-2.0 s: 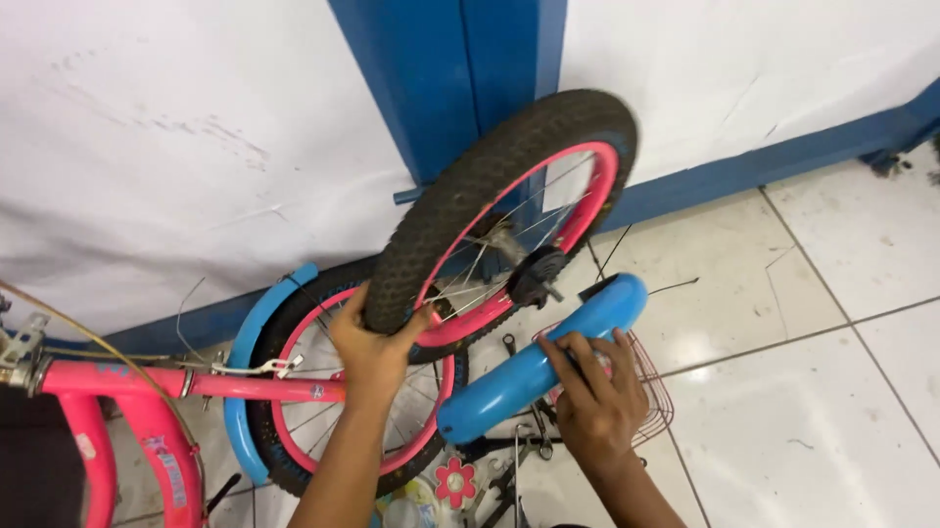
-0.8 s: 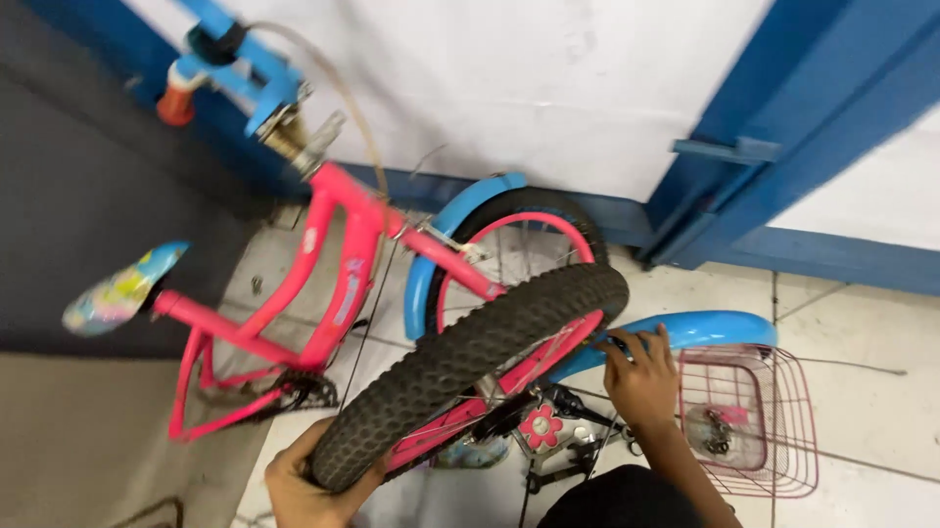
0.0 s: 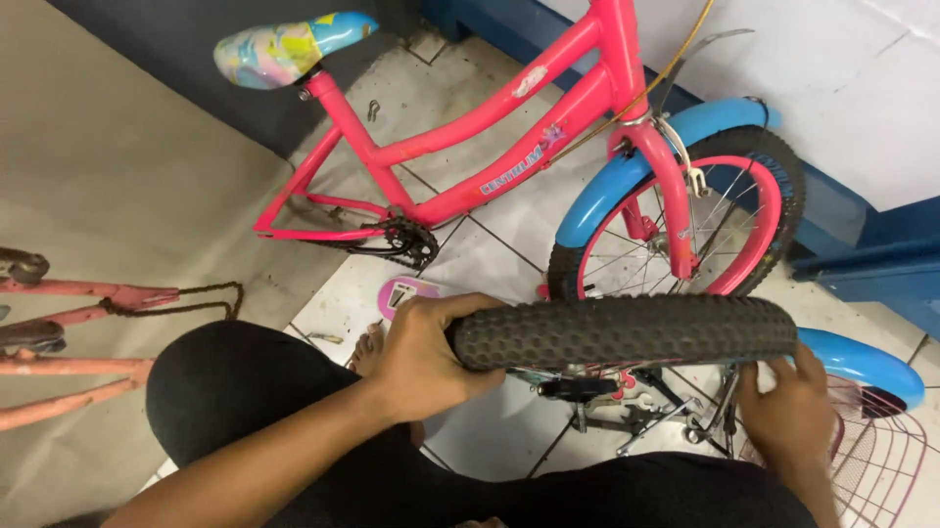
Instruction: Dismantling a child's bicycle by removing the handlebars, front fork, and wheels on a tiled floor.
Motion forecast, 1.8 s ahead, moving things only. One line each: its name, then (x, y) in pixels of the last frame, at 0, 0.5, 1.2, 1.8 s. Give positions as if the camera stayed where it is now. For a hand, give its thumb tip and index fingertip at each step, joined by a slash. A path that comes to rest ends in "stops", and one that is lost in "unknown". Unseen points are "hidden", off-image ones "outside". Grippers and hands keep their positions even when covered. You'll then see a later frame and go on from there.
bicycle rear wheel with pink rim and black hub brake: (617, 349) (485, 370) (397, 352) (399, 351)
loose blue bicycle fender: (837, 356) (621, 265) stops
left hand: (491, 368)/(505, 321) (399, 376)/(426, 335) (313, 379)/(334, 347) (304, 354)/(309, 333)
right hand: (749, 369)/(760, 351) (616, 444)/(570, 328) (475, 383)/(465, 320) (500, 408)/(490, 314)

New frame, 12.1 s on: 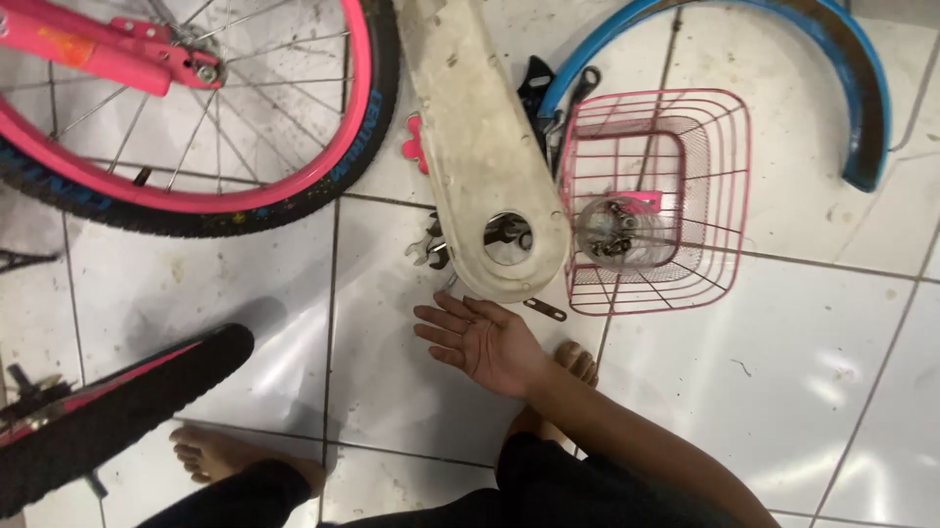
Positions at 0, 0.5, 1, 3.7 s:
right hand: (470, 298)/(436, 292) (470, 238)/(423, 231) (253, 321)/(224, 335) (451, 326)/(427, 298)

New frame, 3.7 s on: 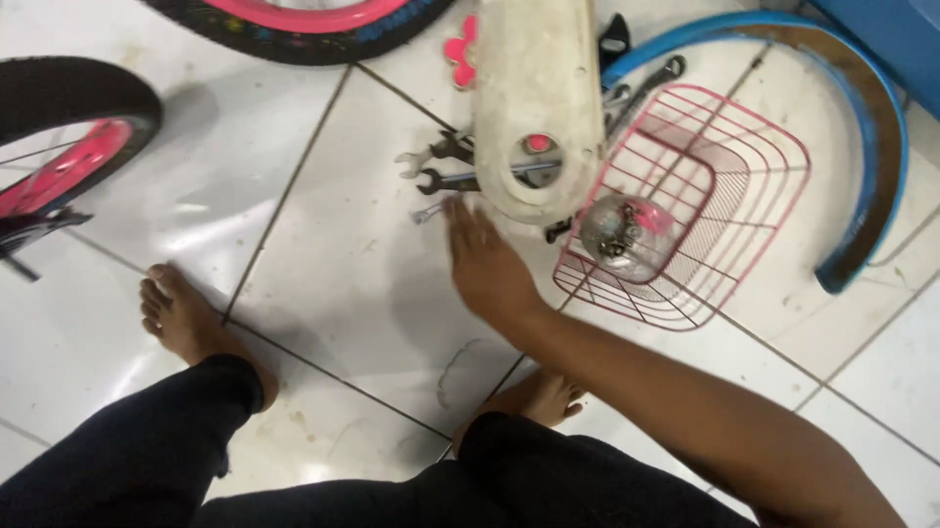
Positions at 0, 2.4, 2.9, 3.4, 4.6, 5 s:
right hand: (471, 260)/(457, 222) (629, 295)/(630, 290) (598, 267)/(602, 259) (163, 230)/(69, 166) outside outside

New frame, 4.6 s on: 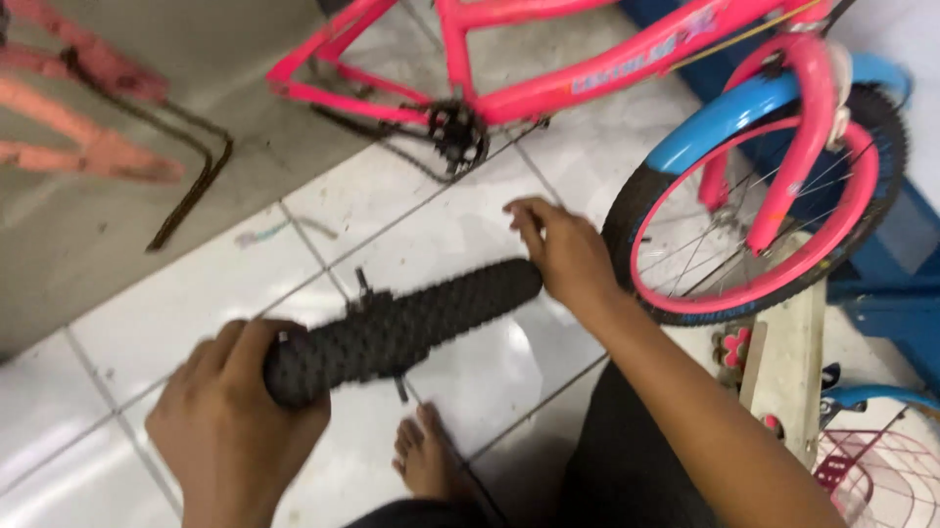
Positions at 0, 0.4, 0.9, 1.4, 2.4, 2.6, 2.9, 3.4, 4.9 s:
bicycle rear wheel with pink rim and black hub brake: (389, 334) (334, 343) (243, 344) (325, 334) (353, 341) (358, 335) (385, 348) (396, 351) (353, 287)
left hand: (292, 368)/(287, 335) (223, 412)/(195, 385) (147, 404)/(139, 409) (221, 419)/(180, 385) (331, 335)/(333, 297) (341, 329)/(345, 290) (296, 348)/(311, 309) (325, 383)/(306, 326) (297, 218)/(273, 211)
right hand: (518, 214)/(512, 207) (540, 298)/(531, 268) (565, 354)/(580, 316) (517, 367)/(515, 335) (425, 355)/(462, 283) (433, 351)/(469, 281) (398, 371)/(428, 306) (464, 389)/(484, 301) (455, 280)/(487, 231)

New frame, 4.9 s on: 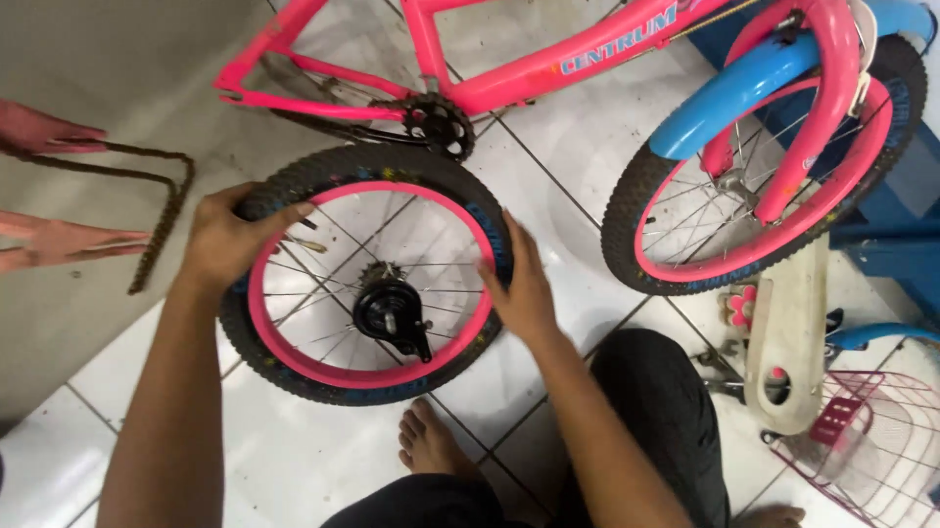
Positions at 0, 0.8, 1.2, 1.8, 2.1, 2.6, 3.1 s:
bicycle rear wheel with pink rim and black hub brake: (374, 279) (379, 290) (381, 287) (390, 286) (371, 282) (368, 292) (352, 324)
left hand: (312, 212)/(283, 207) (305, 225)/(286, 236) (304, 225)/(277, 232) (396, 324)/(357, 305) (466, 386)/(482, 357) (459, 394)/(465, 355) (460, 396)/(453, 356)
right hand: (476, 264)/(504, 212) (496, 314)/(524, 272) (491, 316)/(518, 271) (496, 332)/(505, 293) (526, 340)/(533, 295) (520, 338)/(530, 291) (467, 333)/(474, 277)

